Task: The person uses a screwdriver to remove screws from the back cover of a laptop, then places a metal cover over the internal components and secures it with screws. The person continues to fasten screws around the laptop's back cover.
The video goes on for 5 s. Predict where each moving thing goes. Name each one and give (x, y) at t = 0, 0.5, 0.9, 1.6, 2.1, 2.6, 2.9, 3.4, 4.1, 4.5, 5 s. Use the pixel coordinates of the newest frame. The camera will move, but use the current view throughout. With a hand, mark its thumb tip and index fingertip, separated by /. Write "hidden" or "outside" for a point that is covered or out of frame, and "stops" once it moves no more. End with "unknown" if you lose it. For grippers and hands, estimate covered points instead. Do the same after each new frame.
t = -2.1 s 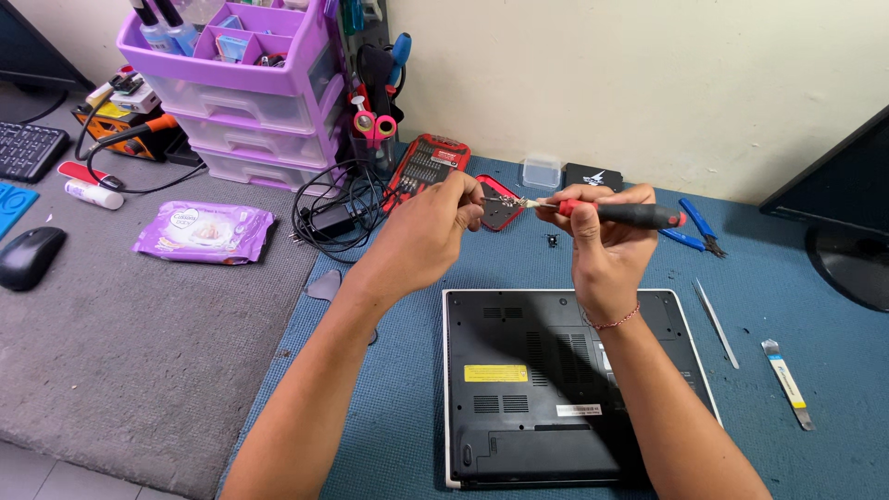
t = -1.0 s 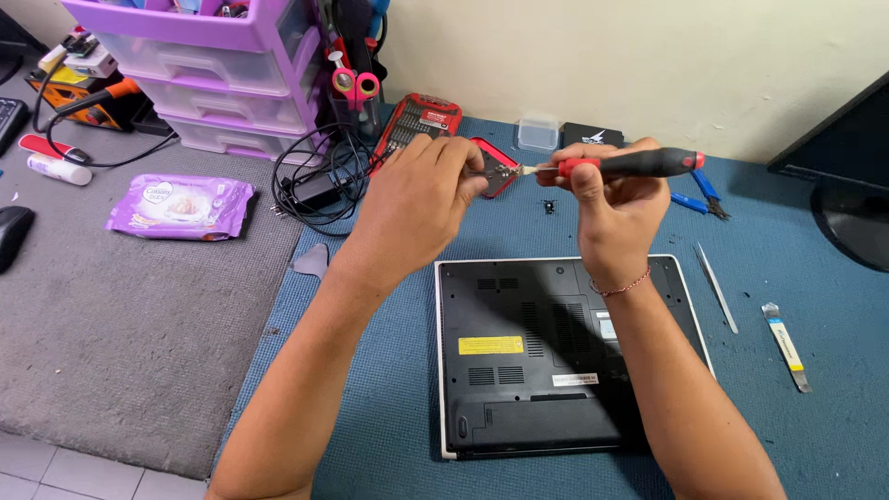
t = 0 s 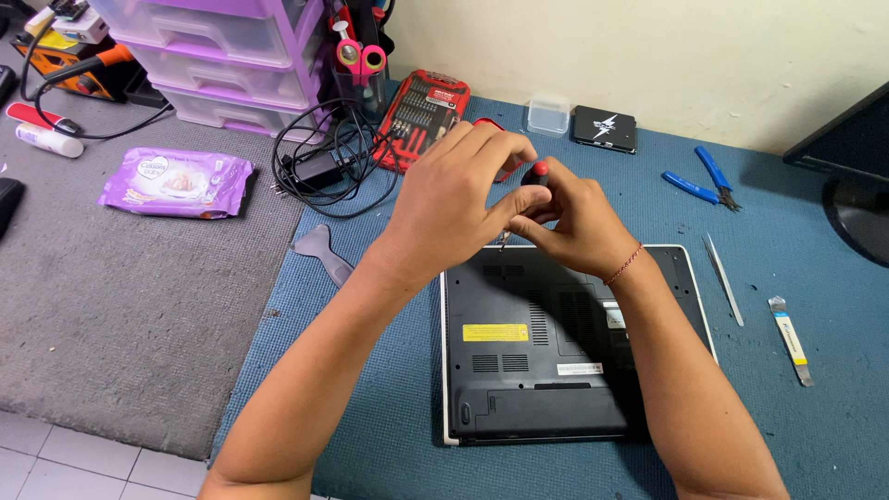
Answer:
red and black screwdriver: (531, 182) (534, 189) (533, 191) (525, 203) (522, 205) (528, 207) (527, 212) (522, 205) (522, 216) stops
left hand: (543, 189)/(529, 158) (556, 185)/(552, 171) (551, 188)/(553, 169) (530, 173)/(557, 170) (537, 177)/(553, 170) (548, 182)/(554, 170) (559, 181)/(548, 161) (560, 185)/(543, 149) (548, 189)/(540, 155) (543, 180)/(555, 179) (546, 187)/(563, 193)
right hand: (504, 222)/(523, 193) (500, 224)/(516, 190) (503, 232)/(524, 206) (511, 229)/(515, 214) (508, 224)/(512, 203) (502, 226)/(507, 200) (512, 226)/(526, 208) (513, 225)/(524, 206) (501, 236)/(516, 212) stops

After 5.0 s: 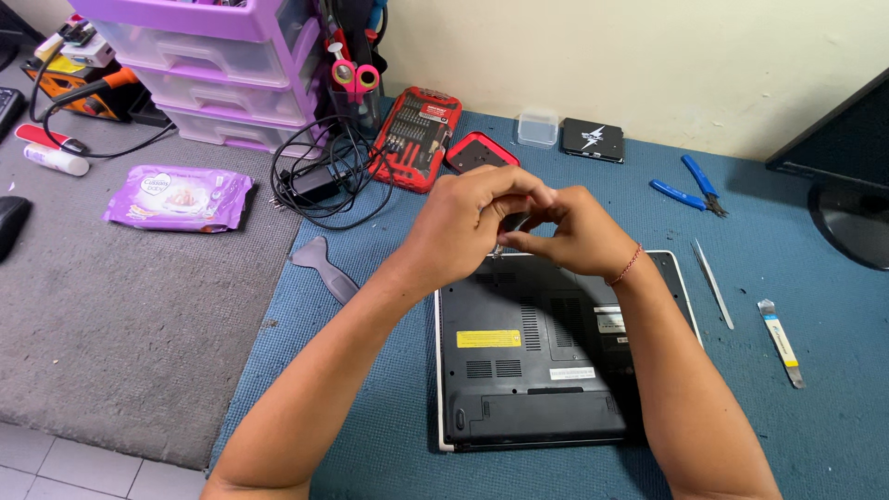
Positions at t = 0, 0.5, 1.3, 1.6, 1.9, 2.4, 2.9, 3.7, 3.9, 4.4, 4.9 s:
red and black screwdriver: (511, 222) (519, 210) (520, 209) (517, 221) (593, 168) (595, 166) (644, 167) (633, 195) (626, 200) (762, 195) (796, 221)
left hand: (531, 197)/(547, 203) (544, 208)/(542, 180) (545, 205)/(541, 181) (539, 197)/(537, 181) (508, 200)/(527, 185) (514, 193)/(520, 187) (476, 145)/(481, 152) (487, 150)/(495, 154) (490, 154)/(499, 158) (575, 261)/(571, 223) (636, 308)/(619, 252)
right hand: (501, 244)/(504, 227) (493, 243)/(515, 224) (502, 241)/(520, 232) (504, 247)/(507, 223) (553, 187)/(559, 165) (553, 175)/(568, 161) (603, 152)/(622, 154) (592, 186)/(625, 190) (583, 192)/(621, 193) (727, 196)/(749, 184) (775, 225)/(789, 205)

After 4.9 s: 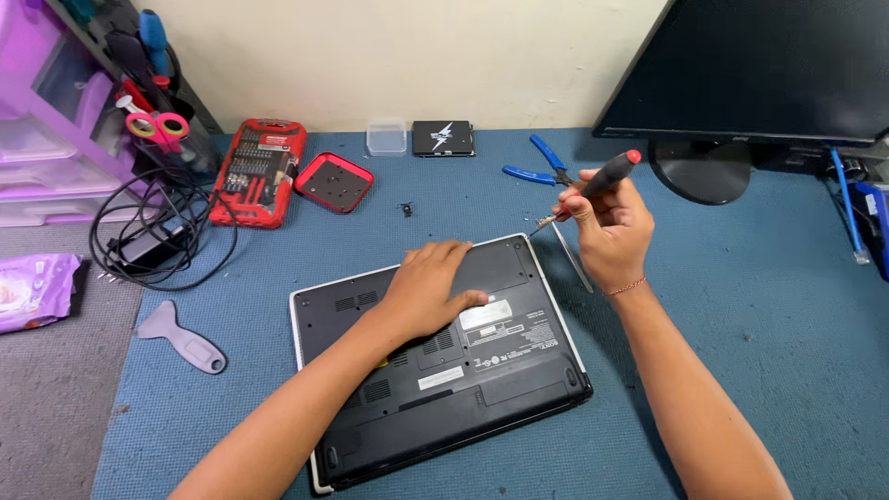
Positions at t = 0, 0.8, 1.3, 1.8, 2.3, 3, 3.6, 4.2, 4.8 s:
red and black screwdriver: (592, 189) (641, 265) (623, 273) (634, 280) (632, 290) (624, 291) (623, 293) (622, 294) (638, 294)
black laptop with white trim: (433, 356) (444, 399) stops
left hand: (487, 299)/(469, 247) (564, 352)/(542, 306) (564, 344)/(548, 302) (679, 302)/(675, 262) (663, 279)/(678, 268) (644, 271)/(680, 270) (648, 281)/(674, 285) (645, 277)/(674, 282) (643, 281)/(665, 278)
right hand: (574, 198)/(585, 175) (618, 278)/(629, 251) (604, 285)/(612, 260) (599, 286)/(605, 274) (594, 294)/(611, 279) (591, 302)/(601, 296) (599, 299)/(606, 297) (599, 299)/(608, 292) (600, 295)/(611, 301)

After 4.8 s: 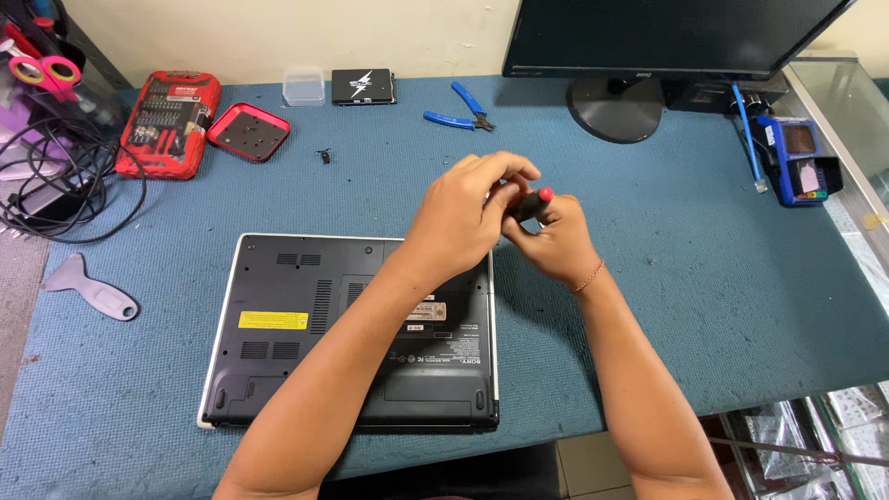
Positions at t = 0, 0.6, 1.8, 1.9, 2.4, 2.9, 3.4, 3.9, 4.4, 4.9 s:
red and black screwdriver: (525, 208) (510, 216) (571, 175) (565, 180) (607, 205) (607, 210) (598, 218) (629, 244) (549, 292) (563, 332)
left hand: (516, 187)/(532, 180) (530, 195)/(528, 179) (500, 206)/(505, 198) (498, 201)/(498, 200) (478, 149)/(482, 149) (477, 155)/(484, 154) (484, 162)/(488, 157) (471, 363)/(463, 303) (450, 448)/(445, 336) (460, 374)/(450, 306)
right hand: (503, 219)/(513, 224) (498, 226)/(497, 222) (548, 188)/(546, 174) (541, 188)/(540, 178) (598, 209)/(606, 198) (602, 216)/(613, 203) (578, 224)/(599, 210) (615, 252)/(619, 232) (525, 305)/(535, 284) (540, 344)/(549, 321)

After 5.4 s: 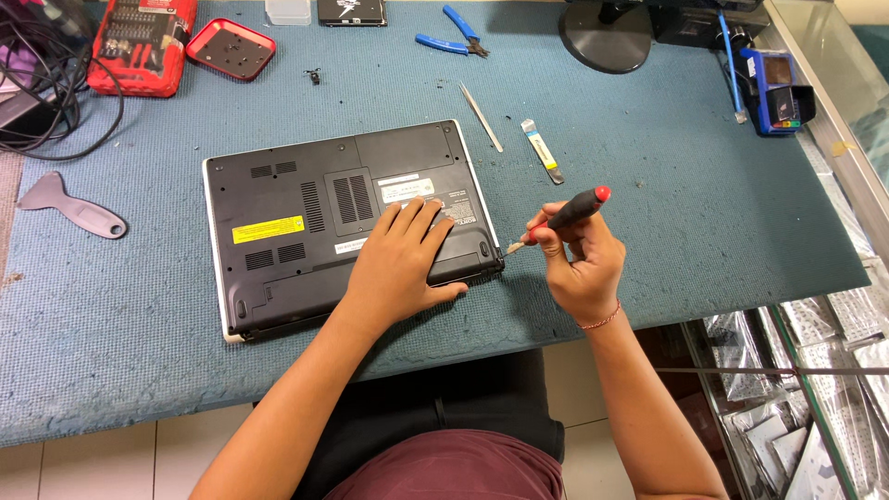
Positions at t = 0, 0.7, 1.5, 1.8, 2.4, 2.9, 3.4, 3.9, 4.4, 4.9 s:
red and black screwdriver: (558, 222) (568, 223) (537, 235) (539, 233) (547, 226) (542, 223) (530, 226) (528, 241) (530, 232) (538, 235)
left hand: (459, 286)/(450, 220) (458, 289)/(452, 224) (478, 276)/(472, 244) (514, 236)/(518, 213) (578, 236)/(579, 202) (573, 223)/(578, 206) (552, 222)/(566, 210) (546, 224)/(571, 223) (571, 234)/(573, 197) (550, 214)/(582, 210)
right hand: (539, 229)/(546, 211) (551, 227)/(557, 211) (523, 239)/(527, 226) (527, 242)/(526, 227) (538, 230)/(527, 228) (527, 236)/(523, 228) (521, 234)/(521, 232) (503, 243)/(527, 228) (506, 235)/(534, 231) (521, 240)/(525, 243)

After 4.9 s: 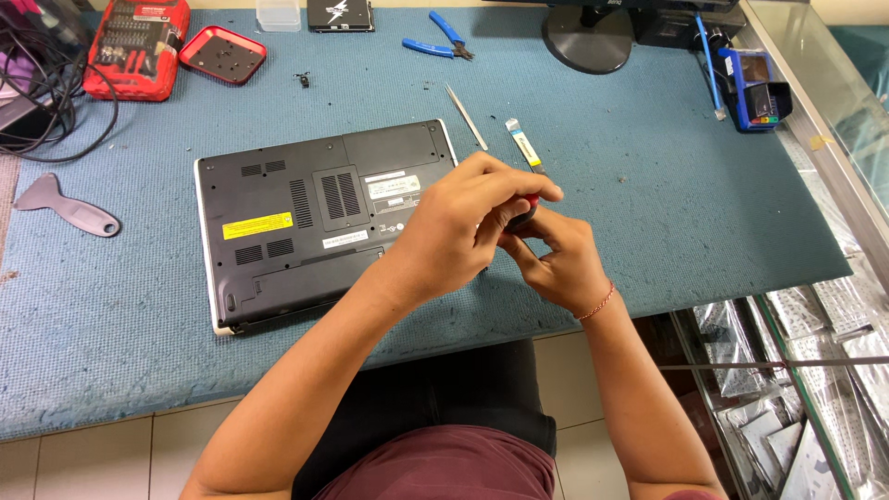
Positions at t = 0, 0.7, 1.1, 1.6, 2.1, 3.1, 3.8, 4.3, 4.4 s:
left hand: (523, 199)/(552, 193) (520, 196)/(546, 187) (510, 198)/(542, 202) (519, 206)/(540, 197) (534, 209)/(540, 179) (533, 208)/(538, 182) (521, 210)/(540, 201) (518, 201)/(524, 171) (505, 202)/(514, 183)
right hand: (502, 230)/(506, 233) (494, 229)/(501, 224) (491, 231)/(499, 222) (490, 235)/(499, 223) (486, 226)/(518, 210) (479, 228)/(501, 209) (496, 239)/(496, 223) (496, 234)/(504, 226) (501, 225)/(505, 212)

